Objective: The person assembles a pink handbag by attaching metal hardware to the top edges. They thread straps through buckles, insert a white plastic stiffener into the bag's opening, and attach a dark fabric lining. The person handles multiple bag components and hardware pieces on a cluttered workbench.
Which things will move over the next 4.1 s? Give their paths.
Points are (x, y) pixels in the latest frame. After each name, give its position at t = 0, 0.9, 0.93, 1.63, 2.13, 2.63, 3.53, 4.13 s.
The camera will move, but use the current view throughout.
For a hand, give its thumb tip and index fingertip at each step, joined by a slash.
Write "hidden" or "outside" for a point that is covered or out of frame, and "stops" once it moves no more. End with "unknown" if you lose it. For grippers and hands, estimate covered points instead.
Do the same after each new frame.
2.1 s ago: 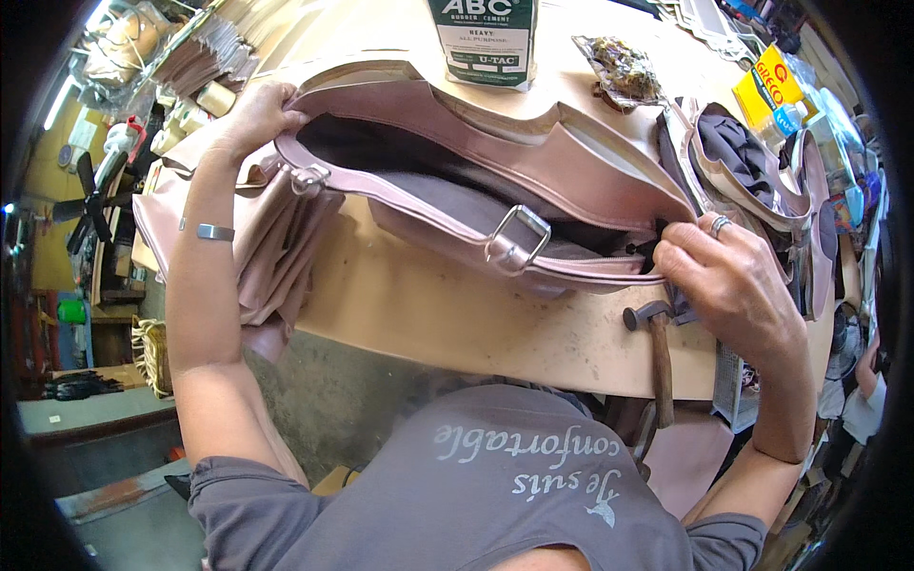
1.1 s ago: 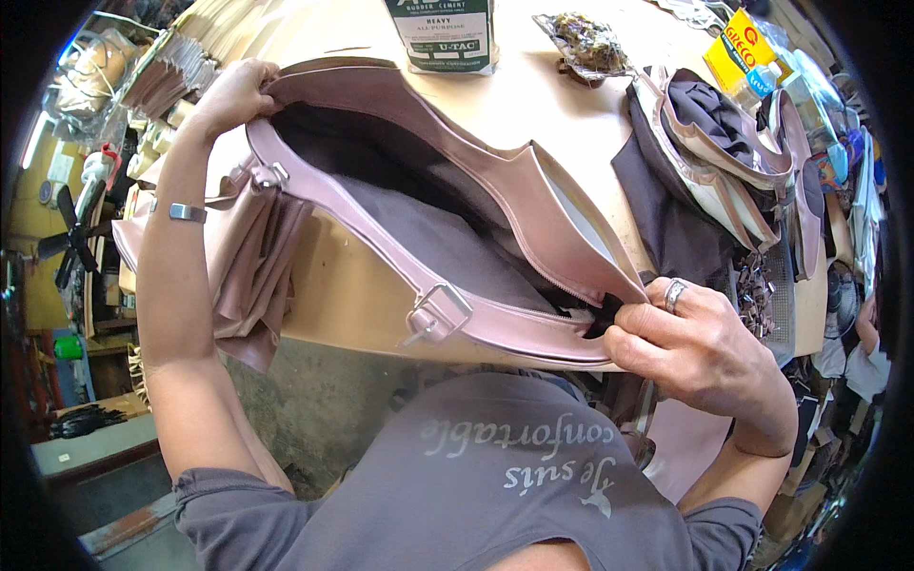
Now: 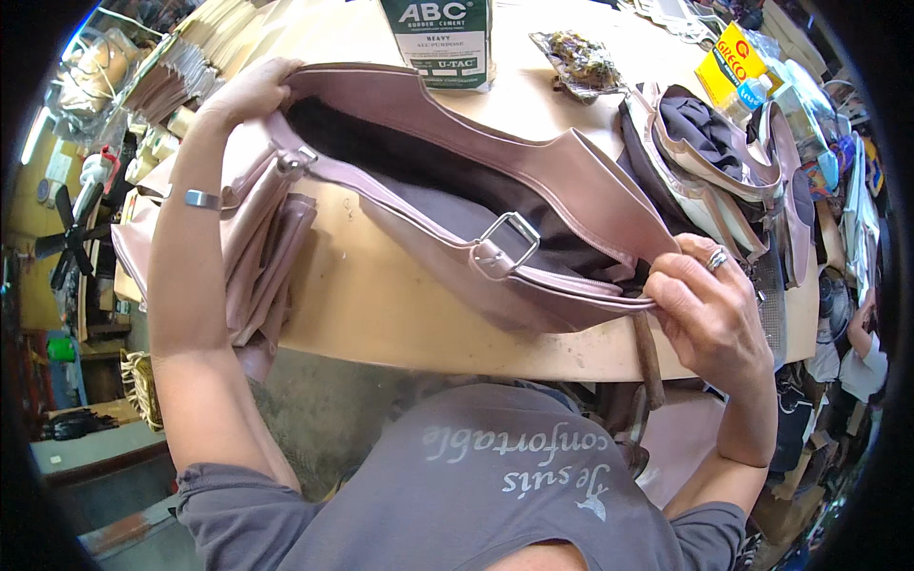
pink handbag with buckles and dark lining: (457, 207) (452, 223) (452, 221) (484, 238) (448, 233) (527, 227) (526, 249) (496, 269)
left hand: (278, 95)/(306, 73) (269, 195)/(301, 134) (269, 196)/(303, 136) (342, 188)/(334, 172) (345, 203)/(323, 187) (605, 203)/(610, 182) (641, 248)/(632, 239) (363, 195)/(347, 202)
right hand: (668, 306)/(662, 287) (673, 230)/(689, 228) (677, 225)/(692, 224) (611, 206)/(616, 175) (754, 434)/(746, 412) (636, 329)/(631, 312) (607, 323)/(600, 300) (604, 299)/(587, 283)

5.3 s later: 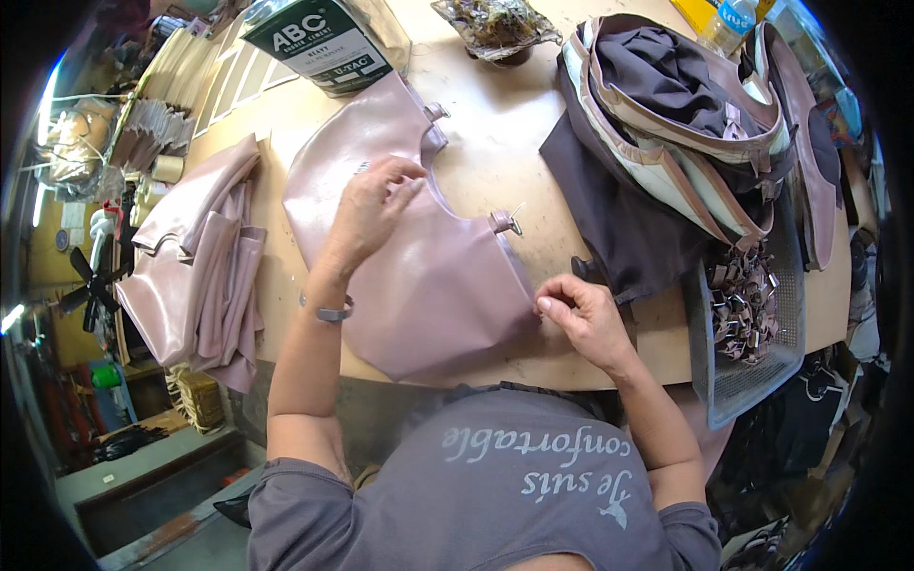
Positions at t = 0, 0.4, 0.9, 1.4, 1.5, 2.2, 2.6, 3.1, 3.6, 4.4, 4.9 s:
left hand: (418, 187)/(422, 176) (471, 232)/(469, 220) (472, 246)/(466, 220) (476, 241)/(473, 220) (475, 235)/(473, 222) (478, 228)/(472, 221) (480, 229)/(473, 224) (474, 224)/(476, 227) (470, 217)/(467, 224) (458, 204)/(460, 216) (455, 213)/(456, 221)
right hand: (542, 306)/(537, 301) (517, 279)/(514, 270) (493, 260)/(487, 259) (497, 266)/(488, 260) (498, 266)/(488, 259) (487, 245)/(494, 257) (486, 242)/(487, 258) (499, 267)/(496, 273) (525, 313)/(524, 307) (522, 313)/(524, 296) (522, 319)/(528, 308)

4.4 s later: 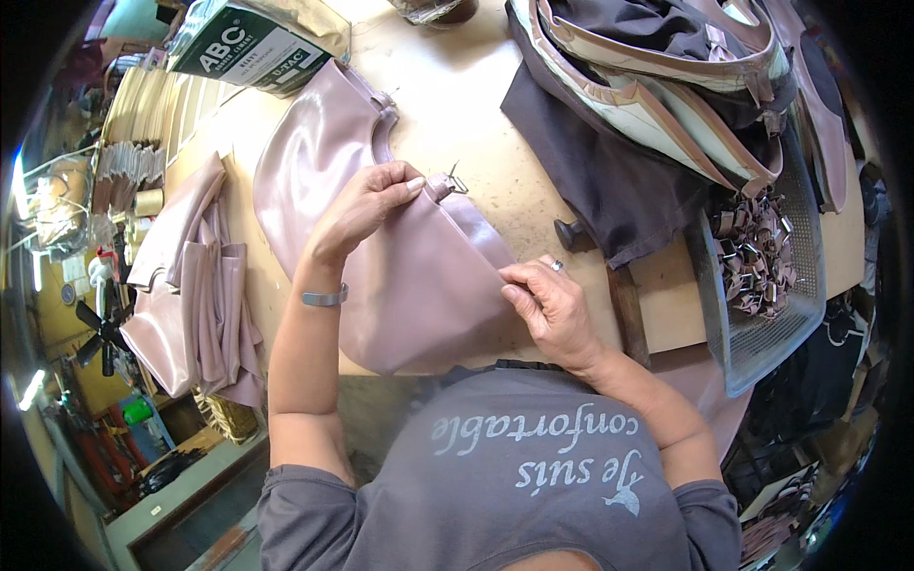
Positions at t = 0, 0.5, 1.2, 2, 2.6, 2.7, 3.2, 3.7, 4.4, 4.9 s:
left hand: (420, 184)/(426, 195) (419, 193)/(423, 201) (345, 95)/(353, 82) (407, 111)/(414, 85) (516, 234)/(535, 220) (521, 251)/(540, 239) (572, 277)/(588, 269) (563, 286)/(579, 277) (566, 309)/(585, 302) (522, 302)/(536, 292)
right hand: (506, 292)/(506, 273) (507, 297)/(512, 285) (519, 301)/(519, 284) (537, 293)/(532, 278) unknown

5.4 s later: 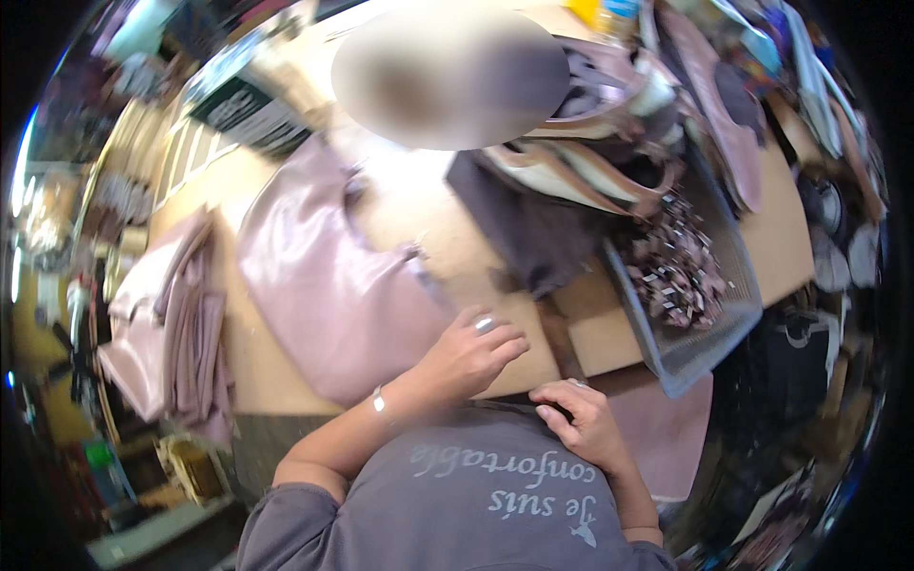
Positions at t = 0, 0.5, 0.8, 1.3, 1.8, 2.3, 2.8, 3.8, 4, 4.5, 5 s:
pink handbag with buckles and dark lining: (336, 293) (309, 296) (284, 288) (293, 276) (298, 275) (307, 275) (304, 276) (309, 286) (309, 286) (312, 279) (243, 287)
unlined pink bag shell: (154, 274) (154, 274) (154, 274) (154, 274) (154, 274) (154, 274) (154, 274) (149, 275) (146, 213) (230, 163) (367, 257)
left hand: (500, 354)/(517, 343) (384, 384)/(381, 333) (326, 378)/(315, 339) (271, 305)/(250, 291) (267, 308)/(252, 286) (275, 300)/(264, 283) (268, 295)/(261, 282) (272, 300)/(255, 283) (252, 298)/(239, 286) (265, 288)/(246, 257) (197, 302)/(178, 277)
right hand: (548, 408)/(544, 395) (436, 347)/(436, 326) (419, 338)/(416, 320) (415, 318)/(407, 295) (409, 315)/(406, 295) (433, 281)/(429, 270) (409, 268)/(404, 255) (163, 235)/(158, 233) (107, 159)/(105, 164) outside (834, 358)/(848, 256)

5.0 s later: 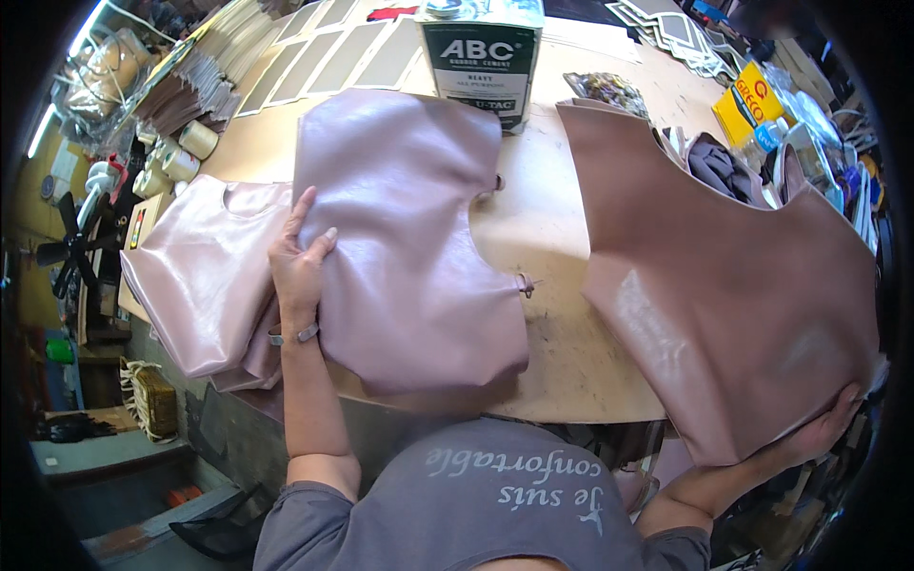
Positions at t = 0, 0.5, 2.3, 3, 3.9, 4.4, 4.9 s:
pink handbag with buckles and dark lining: (403, 243) (417, 266) (385, 216) (410, 230) (410, 230) (410, 230) (393, 236)
unlined pink bag shell: (714, 293) (710, 295) (709, 295) (667, 319) (692, 373) (743, 317) (731, 328)
left hand: (326, 236)/(307, 194) (354, 249)/(343, 217) (318, 82)/(311, 74) (615, 283)/(656, 231) (614, 193)/(616, 168) (725, 391)/(729, 375) (361, 129)/(345, 100)
right hand: (860, 385)/(865, 356) (801, 370)/(809, 346) (794, 385)/(793, 361) (716, 461)/(724, 409) (722, 377)/(719, 334) (734, 375)/(768, 362) (780, 377)/(799, 372)

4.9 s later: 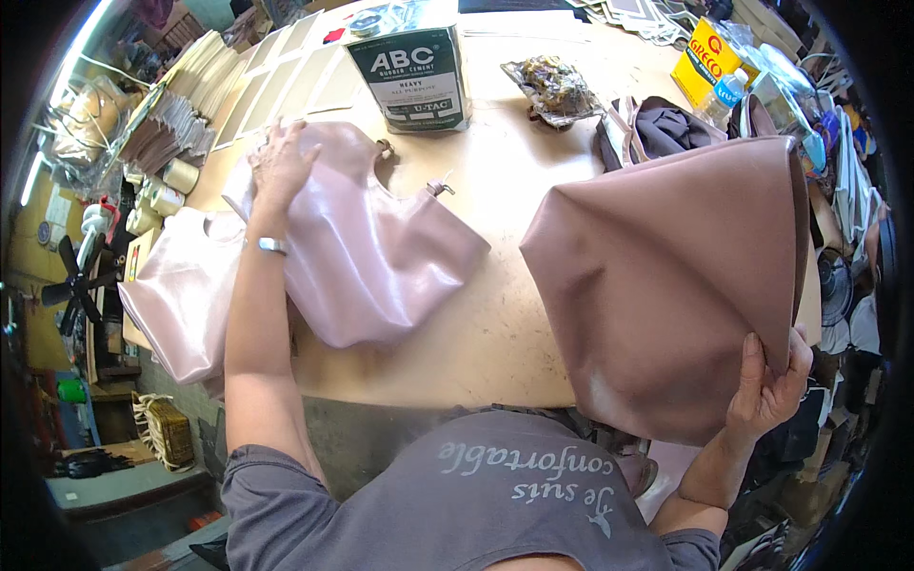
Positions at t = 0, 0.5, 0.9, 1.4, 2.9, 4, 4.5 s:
pink handbag with buckles and dark lining: (357, 243) (343, 245) (321, 188) (332, 182) stops
unlined pink bag shell: (671, 285) (650, 280) (636, 275) (527, 317) (483, 347) (509, 328) (500, 328)
left hand: (316, 148)/(300, 124) (270, 143)/(289, 113) (206, 121)/(216, 101) (433, 220)/(430, 170) (447, 446)/(469, 446) (391, 268)/(394, 249) (375, 242)/(375, 225)
right hand: (755, 338)/(776, 329) (721, 310)/(735, 302) (700, 290)/(711, 285) (554, 303)/(559, 277) (568, 241)/(571, 218) (638, 262)/(647, 242) (743, 190)/(746, 180)

